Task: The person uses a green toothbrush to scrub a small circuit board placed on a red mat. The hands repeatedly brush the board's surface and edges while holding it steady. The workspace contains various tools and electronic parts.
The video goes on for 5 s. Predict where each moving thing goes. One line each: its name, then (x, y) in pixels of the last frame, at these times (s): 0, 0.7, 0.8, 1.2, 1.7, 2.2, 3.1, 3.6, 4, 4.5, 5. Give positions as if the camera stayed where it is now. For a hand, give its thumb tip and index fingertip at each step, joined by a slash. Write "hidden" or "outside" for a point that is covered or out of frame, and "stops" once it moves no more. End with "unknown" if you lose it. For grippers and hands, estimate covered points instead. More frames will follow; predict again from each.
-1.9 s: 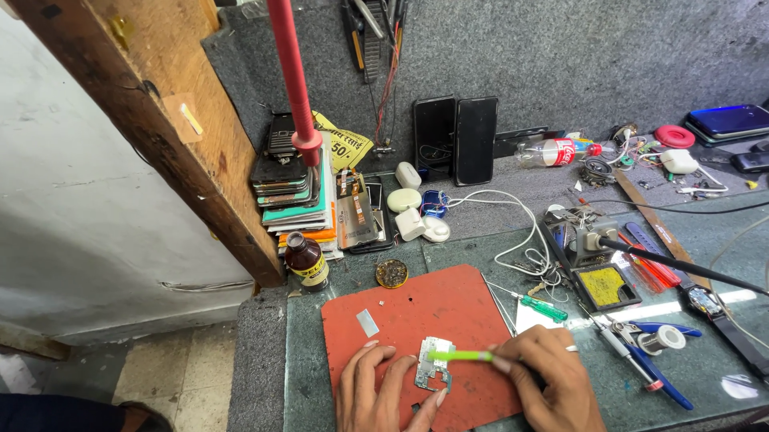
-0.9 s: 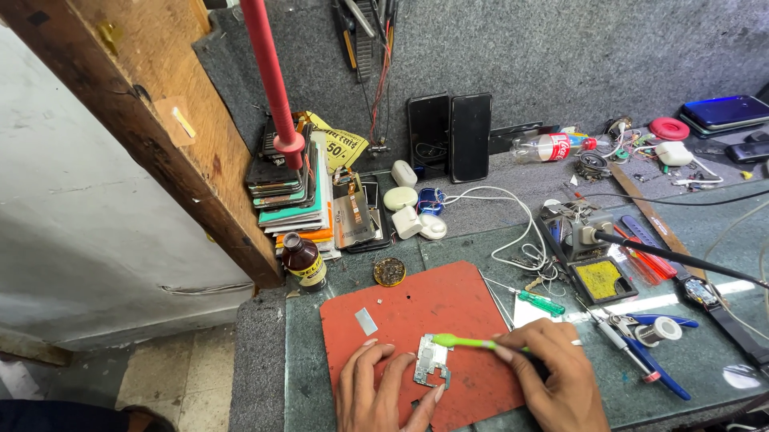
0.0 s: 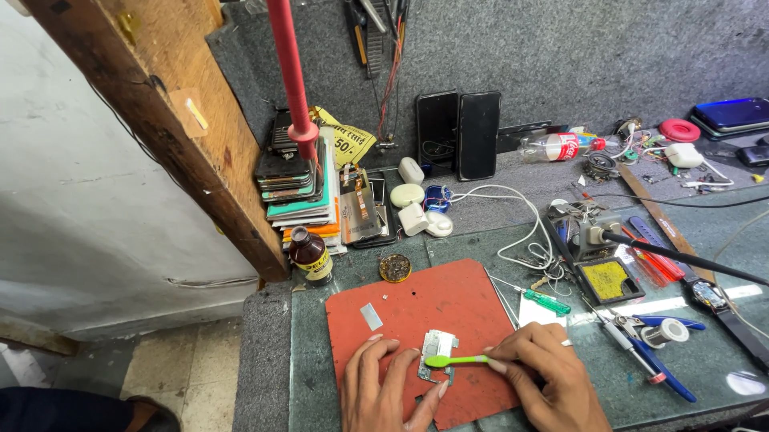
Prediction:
green toothbrush: (478, 359) (479, 355) (488, 341) (478, 358) (480, 355) (485, 348) (481, 354) (471, 362) (488, 341) (479, 353) (475, 355)

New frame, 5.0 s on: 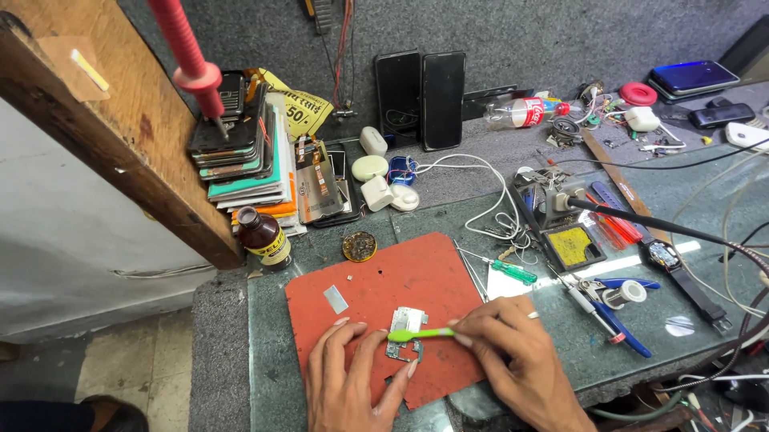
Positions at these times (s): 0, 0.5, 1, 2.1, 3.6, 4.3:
green toothbrush: (445, 332) (447, 336) (454, 329) (470, 338) (451, 322) (461, 302)
small circuit board: (406, 335) (409, 335) (409, 335) (404, 350) (407, 333) (414, 304)
left hand: (407, 374)/(382, 334) (408, 375)/(384, 335) (415, 374)/(382, 340) (406, 388)/(381, 349) (385, 343)/(392, 296) (392, 294)/(398, 278)
right hand: (471, 336)/(460, 325) (476, 338)/(464, 327) (480, 338)/(467, 326) (491, 350)/(483, 340) (472, 329)/(467, 320) (477, 309)/(475, 298)

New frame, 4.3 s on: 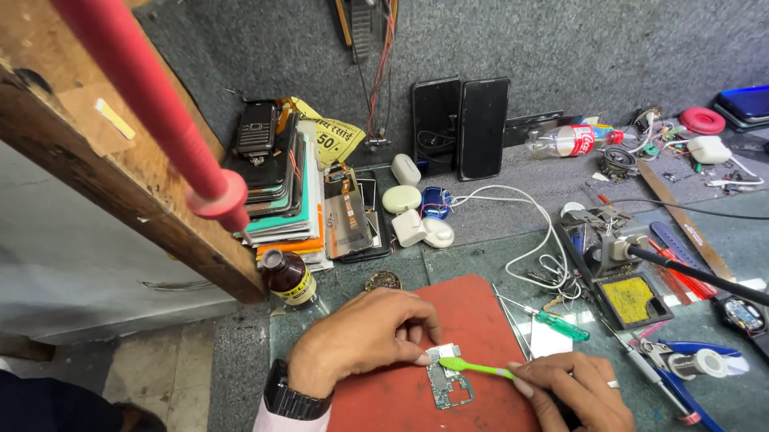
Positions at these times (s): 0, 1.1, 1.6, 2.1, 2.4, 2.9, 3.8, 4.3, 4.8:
green toothbrush: (501, 372) (493, 399) (500, 390) (497, 395) (494, 397) (496, 389) (505, 395) (535, 378) (543, 390)
small circuit board: (448, 377) (443, 394) (442, 393) (441, 394) (441, 394) (442, 393) (447, 397) (447, 401) (445, 418)
left hand: (422, 364)/(430, 343) (430, 376)/(421, 360) (429, 380)/(418, 360) (429, 379)/(420, 361) (429, 380)/(419, 362) (429, 379)/(421, 361) (433, 377)/(427, 365) outside/(430, 378) outside/(443, 371)
right hand: (520, 382)/(518, 370) (500, 401)/(503, 397) (510, 401)/(511, 399) (510, 407)/(511, 403) (506, 408)/(506, 401) (509, 405)/(507, 398) (520, 409)/(518, 401) (552, 397)/(550, 378) (560, 410)/(559, 390)

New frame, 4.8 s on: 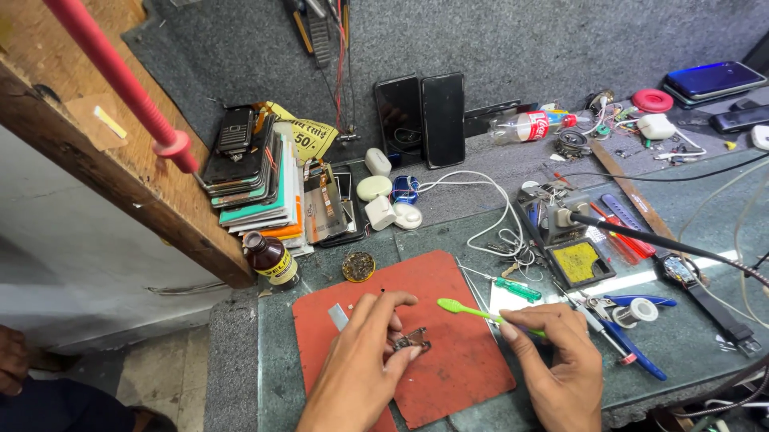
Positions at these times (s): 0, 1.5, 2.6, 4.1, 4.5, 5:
green toothbrush: (494, 317) (466, 338) (470, 331) (453, 345) (450, 345) (449, 353)
small circuit board: (410, 342) (406, 364) (377, 369) (409, 354) stops
left hand: (413, 359)/(408, 305) (427, 409)/(410, 392) (383, 405)/(369, 323) (414, 385)/(390, 324) stops
right hand: (507, 331)/(506, 315) (484, 347)/(480, 331) (487, 341)/(483, 330) (467, 352)/(465, 345) (464, 354)/(460, 346) (467, 359)/(465, 350)

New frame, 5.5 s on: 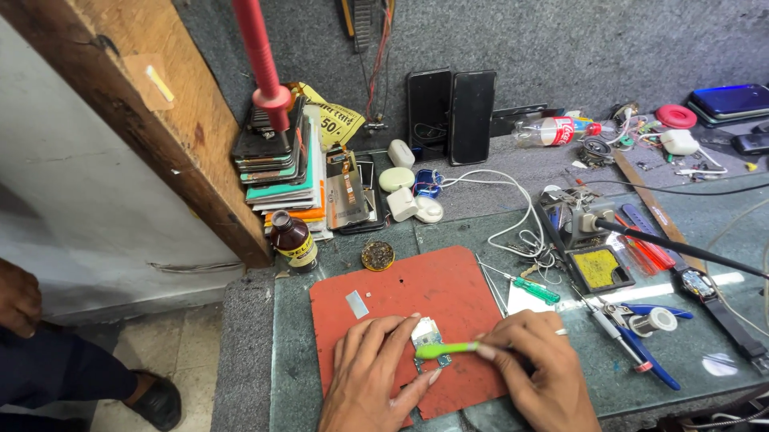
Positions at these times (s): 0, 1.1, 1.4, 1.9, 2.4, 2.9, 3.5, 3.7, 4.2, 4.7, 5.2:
green toothbrush: (471, 347) (474, 345) (473, 343) (478, 334) (470, 339) (458, 350) (480, 332) (479, 334) (479, 334) (475, 337) (464, 348)

